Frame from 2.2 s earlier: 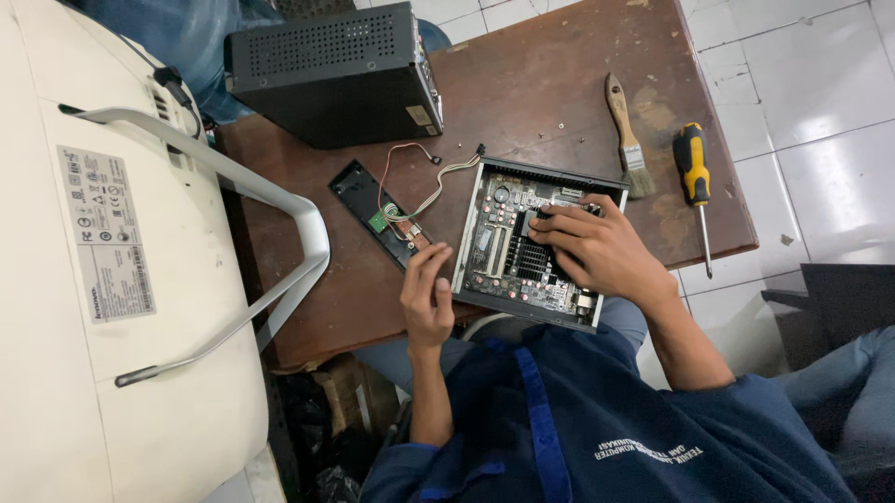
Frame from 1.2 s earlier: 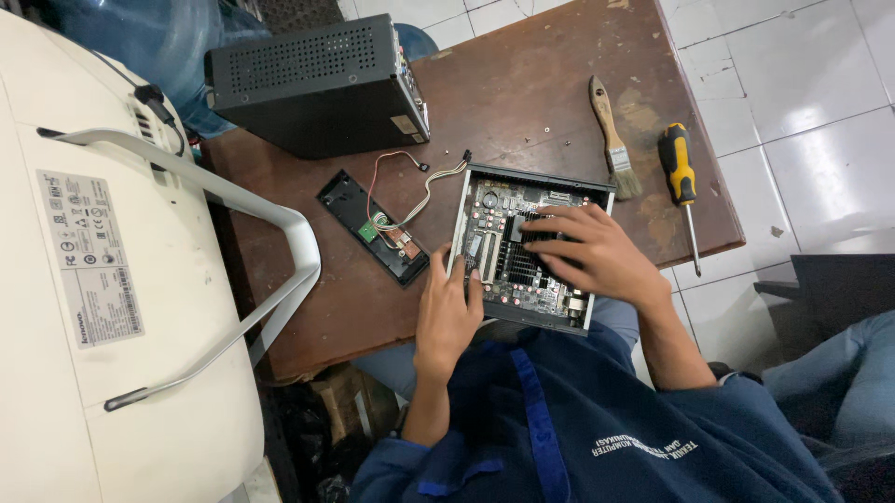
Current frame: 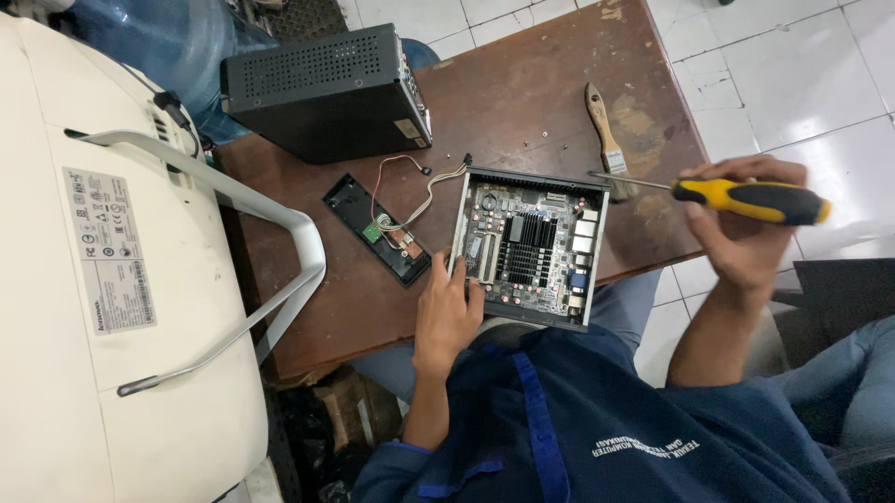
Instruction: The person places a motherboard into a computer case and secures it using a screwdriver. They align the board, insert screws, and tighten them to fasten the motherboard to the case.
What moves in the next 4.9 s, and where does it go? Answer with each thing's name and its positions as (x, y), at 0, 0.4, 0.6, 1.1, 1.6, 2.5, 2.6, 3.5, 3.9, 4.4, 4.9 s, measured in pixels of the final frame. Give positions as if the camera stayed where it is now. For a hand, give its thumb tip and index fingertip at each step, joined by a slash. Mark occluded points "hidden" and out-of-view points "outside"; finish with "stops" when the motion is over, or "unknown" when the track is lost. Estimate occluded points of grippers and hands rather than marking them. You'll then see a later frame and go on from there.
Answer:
yellow and black screwdriver: (713, 194) (625, 160) (614, 159) (605, 162) (606, 161) (635, 165) (636, 166) (660, 203) (630, 254) (620, 273) (615, 287)
small metal screw: (533, 142) (533, 142) (533, 142) (529, 142) (527, 141) (548, 160) (549, 158) (519, 217) (503, 248) (500, 276) (499, 284)
left hand: (475, 280)/(466, 264) (466, 285)/(462, 260) (465, 284)/(463, 258) (466, 284)/(464, 257) (466, 283)/(464, 259) (466, 284)/(462, 260) (466, 284)/(462, 258) (468, 277)/(466, 261) (496, 279)/(474, 254) (500, 278)/(500, 268) (494, 283)/(502, 273)
right hand: (691, 206)/(750, 180) (611, 167)/(632, 153) (595, 167)/(613, 152) (591, 169)/(606, 156) (593, 169)/(608, 155) (633, 165)/(651, 154) (635, 164)/(652, 155) (667, 216)/(677, 188) (645, 269)/(651, 238) (640, 288)/(639, 256) (627, 309)/(630, 273)

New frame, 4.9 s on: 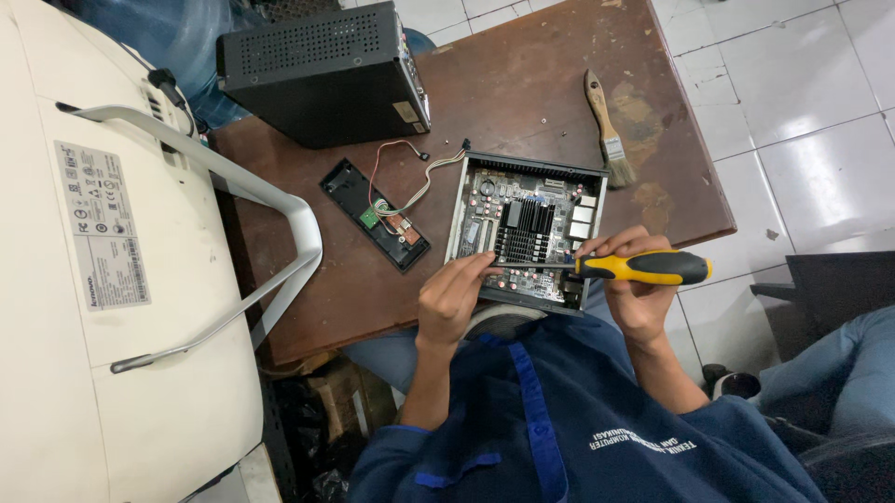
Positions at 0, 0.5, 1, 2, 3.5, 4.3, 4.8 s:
yellow and black screwdriver: (607, 267) (598, 285) (594, 289) (597, 286) (561, 282) (578, 286) (626, 277)
left hand: (487, 265)/(495, 254) (489, 266)/(497, 259) (487, 268)/(495, 258) (476, 258)/(476, 248) (459, 267)/(469, 231) (457, 269)/(471, 235) (513, 288)/(491, 256)
right hand: (618, 288)/(622, 254) (592, 302)/(604, 275) (592, 304)/(602, 279) (594, 303)/(603, 279) (565, 296)/(557, 280) (582, 308)/(581, 284) (640, 298)/(649, 269)

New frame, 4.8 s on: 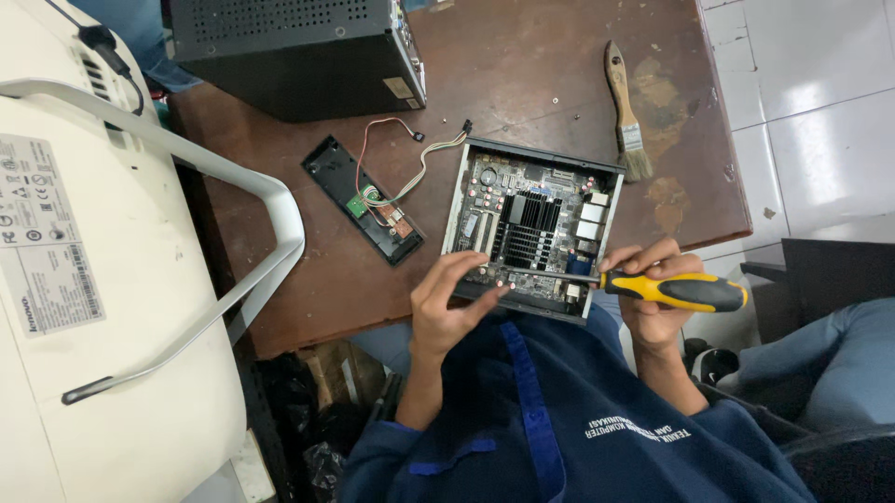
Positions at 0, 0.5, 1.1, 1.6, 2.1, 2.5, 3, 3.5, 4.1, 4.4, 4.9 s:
yellow and black screwdriver: (632, 285) (635, 288) (590, 285) (599, 285) (597, 286) (623, 286) stops
left hand: (510, 291)/(488, 257) (492, 271)/(489, 267) (473, 264)/(484, 262) (472, 264)/(483, 261) (473, 265)/(484, 259) (504, 280)/(496, 256) (497, 271)/(502, 265) (493, 274)/(503, 269) (493, 274)/(502, 274) (495, 274)/(502, 277) (498, 277)/(498, 266)
right hand: (645, 311)/(657, 277) (651, 312)/(659, 278) (589, 303)/(594, 274) (603, 302)/(607, 273) (597, 304)/(604, 276) (633, 304)/(638, 273) (634, 308)/(640, 277) (626, 303)/(633, 277) (629, 301)/(634, 274) (627, 300)/(634, 272) (623, 306)/(631, 278)

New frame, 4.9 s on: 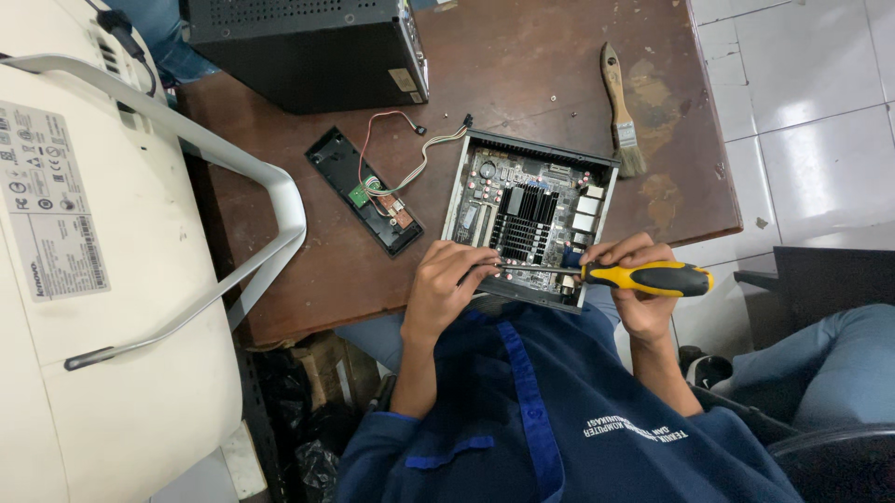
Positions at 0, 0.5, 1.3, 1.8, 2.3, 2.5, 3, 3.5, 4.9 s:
yellow and black screwdriver: (613, 275) (611, 276) (596, 276) (586, 278) (559, 279) (547, 280) (526, 283) (522, 282) (512, 279)
left hand: (497, 264)/(498, 253) (498, 267)/(500, 247) (448, 280)/(459, 226) (481, 282)/(449, 249) (466, 265)/(454, 252) (462, 271)/(453, 253) (456, 274)/(455, 253) (458, 275)/(456, 250) (465, 264)/(455, 253)
right hand: (619, 291)/(626, 266) (617, 293)/(623, 267) (600, 294)/(609, 268) (591, 298)/(598, 272) (564, 299)/(568, 273) (550, 293)/(552, 276) (535, 294)/(522, 280) (529, 292)/(517, 279) (520, 289)/(507, 272)

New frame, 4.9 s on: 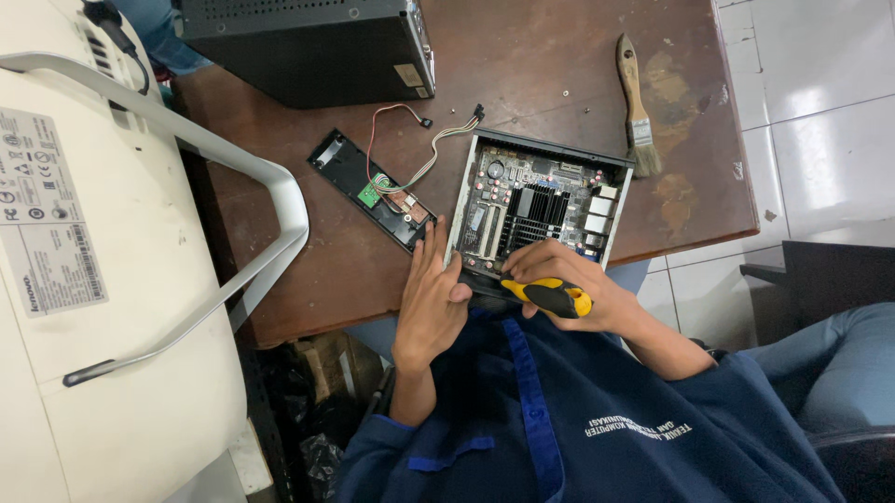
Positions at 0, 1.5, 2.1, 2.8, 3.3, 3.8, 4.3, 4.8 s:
yellow and black screwdriver: (520, 289) (485, 281) (485, 279) (494, 281) (481, 267) hidden hidden hidden
left hand: (471, 271)/(460, 256) (468, 281)/(461, 249) (473, 280)/(467, 247) (477, 279)/(466, 234) (439, 312)/(449, 224) (462, 259)/(458, 248) stops
right hand: (528, 300)/(515, 282) (488, 298)/(479, 270) (477, 306)/(470, 290) (504, 311)/(466, 293) (483, 290)/(447, 287) (470, 279)/(434, 279) (466, 277)/(432, 289) (471, 271)/(440, 281)

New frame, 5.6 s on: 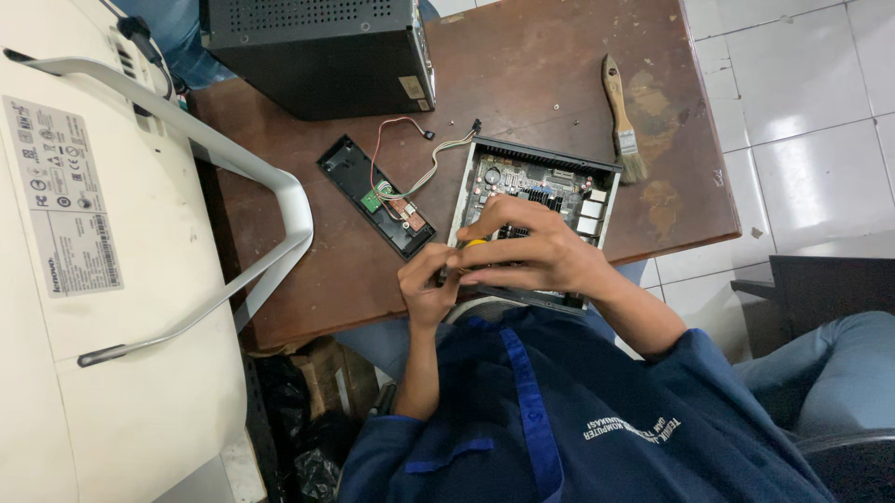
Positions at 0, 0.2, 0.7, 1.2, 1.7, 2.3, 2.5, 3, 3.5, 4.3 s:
yellow and black screwdriver: (473, 246) (466, 244) (466, 246) (467, 247) (479, 248) (475, 257) (474, 260) (471, 267) stops
left hand: (461, 253)/(464, 251) (460, 254)/(460, 249) (461, 252)/(464, 248) (458, 256)/(461, 251) (470, 262)/(464, 253) (468, 260)/(462, 262) (470, 261)/(465, 260) (470, 262)/(465, 260) (472, 264)/(467, 258) (413, 285)/(465, 250)
right hand: (463, 276)/(457, 266) (467, 280)/(447, 263) (468, 274)/(437, 271) (464, 293)/(434, 270) (464, 302)/(444, 284) (463, 293)/(439, 279) (460, 296)/(438, 280) (447, 290)/(434, 276) (454, 285)/(442, 278) (470, 269)/(464, 256)

